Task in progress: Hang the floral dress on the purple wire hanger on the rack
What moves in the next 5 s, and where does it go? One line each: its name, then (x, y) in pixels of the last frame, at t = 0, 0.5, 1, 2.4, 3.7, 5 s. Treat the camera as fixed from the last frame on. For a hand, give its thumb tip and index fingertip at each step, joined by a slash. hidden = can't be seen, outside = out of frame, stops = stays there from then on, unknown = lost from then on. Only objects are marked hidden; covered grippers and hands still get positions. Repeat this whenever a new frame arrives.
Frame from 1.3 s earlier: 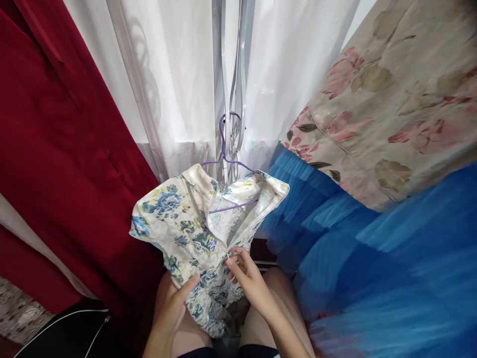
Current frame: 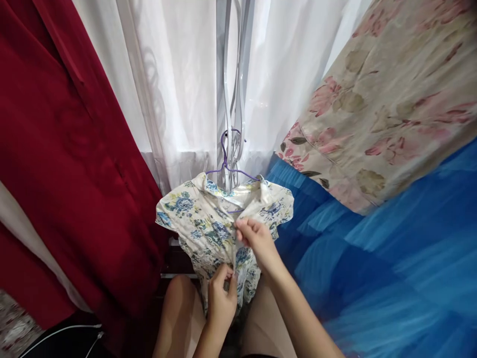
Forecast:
white dress with blue floral print: (222, 239) (221, 243) (222, 235) (293, 280) (234, 245) (146, 309)
purple wire hanger: (225, 177) (225, 177) (225, 177) (225, 177) (225, 177) (156, 224)
left hand: (234, 276)/(235, 285) (222, 250)/(223, 248) (201, 178)/(203, 185) (246, 289)/(245, 294) (191, 181)/(190, 178) (185, 178)/(193, 186)
right hand: (237, 220)/(239, 235) (238, 194)/(237, 203) (234, 209)/(239, 219) (310, 211)/(310, 213) (302, 204)/(286, 216) (261, 348)/(212, 303)

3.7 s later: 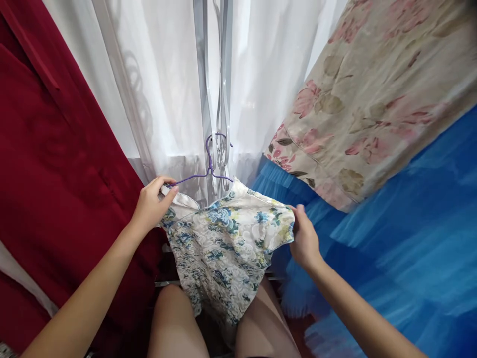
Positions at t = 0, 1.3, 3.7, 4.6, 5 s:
white dress with blue floral print: (224, 249) (129, 327) (219, 242) (232, 234) (234, 235)
purple wire hanger: (209, 182) (139, 235) (232, 181) stops
right hand: (289, 204)/(274, 215) outside/(193, 319) (227, 260)/(229, 261) (231, 268)/(231, 278) (229, 271)/(233, 284)

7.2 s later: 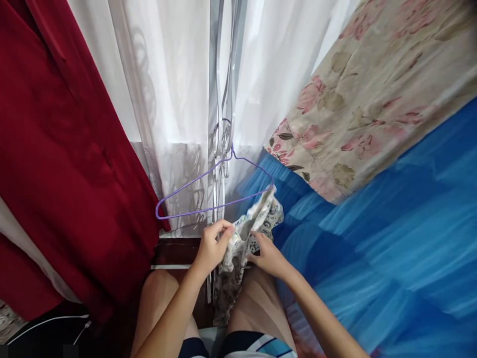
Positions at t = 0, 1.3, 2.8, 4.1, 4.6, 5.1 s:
white dress with blue floral print: (242, 244) (219, 228) (223, 227) hidden (196, 237) (198, 226)
purple wire hanger: (226, 177) (226, 177) (226, 177) hidden (216, 165) (216, 165)
left hand: (228, 226)/(230, 230) (169, 179)/(178, 182) (156, 192)/(157, 193) unknown
right hand: (251, 254)/(249, 243) (252, 196)/(251, 202) (299, 187)/(280, 192) (254, 288)/(230, 279) (236, 266)/(223, 255) (214, 235)/(217, 241)

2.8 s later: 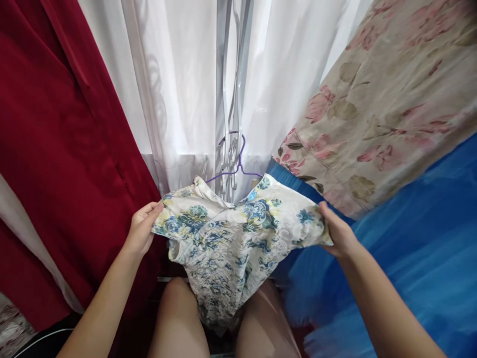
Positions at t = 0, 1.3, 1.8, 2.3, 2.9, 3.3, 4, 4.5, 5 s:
white dress with blue floral print: (231, 244) hidden (203, 254) (206, 241) (218, 240) (217, 231) (222, 243) (219, 229) (234, 270)
purple wire hanger: (240, 177) hidden (223, 180) stops
right hand: (312, 202)/(291, 206) (267, 316)/(240, 303) (246, 289)/(232, 275) (222, 251)/(225, 257) (226, 274)/(228, 281) (229, 215)/(227, 222) (230, 203)/(234, 212) (225, 226)/(230, 234) (240, 278)/(242, 269)

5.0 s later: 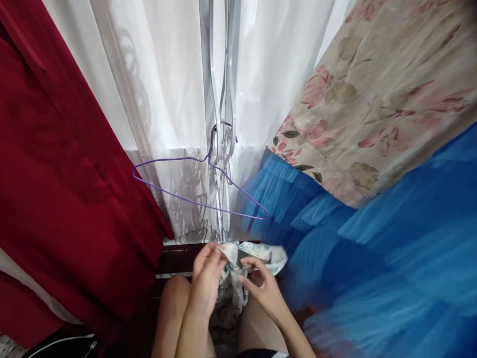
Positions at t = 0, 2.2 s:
white dress with blue floral print: (235, 273) (228, 241)
left hand: (219, 256)/(220, 255) (171, 180)/(169, 181)
right hand: (241, 280)/(243, 270) (297, 189)/(273, 198)

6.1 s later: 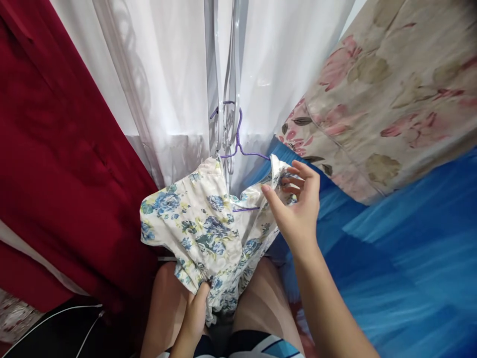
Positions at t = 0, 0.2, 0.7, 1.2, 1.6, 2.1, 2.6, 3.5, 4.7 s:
white dress with blue floral print: (216, 239) (217, 235) (219, 227) (217, 228) (241, 218) (217, 226) (230, 246) (250, 229) (293, 287)
left hand: (205, 280)/(202, 266) (205, 279)/(202, 265) (202, 273)/(196, 260) (196, 275)/(183, 265) (234, 266)/(233, 264) (224, 276)/(230, 280) (236, 191)/(238, 189) (222, 224)/(224, 233) unknown
right hand: (265, 187)/(295, 159) (268, 175)/(275, 163) (246, 254)/(245, 252) (233, 251)/(237, 265) (234, 265)/(242, 284) (241, 175)/(241, 188) (242, 191)/(248, 201) (273, 237)/(275, 250) (323, 216)/(305, 210)

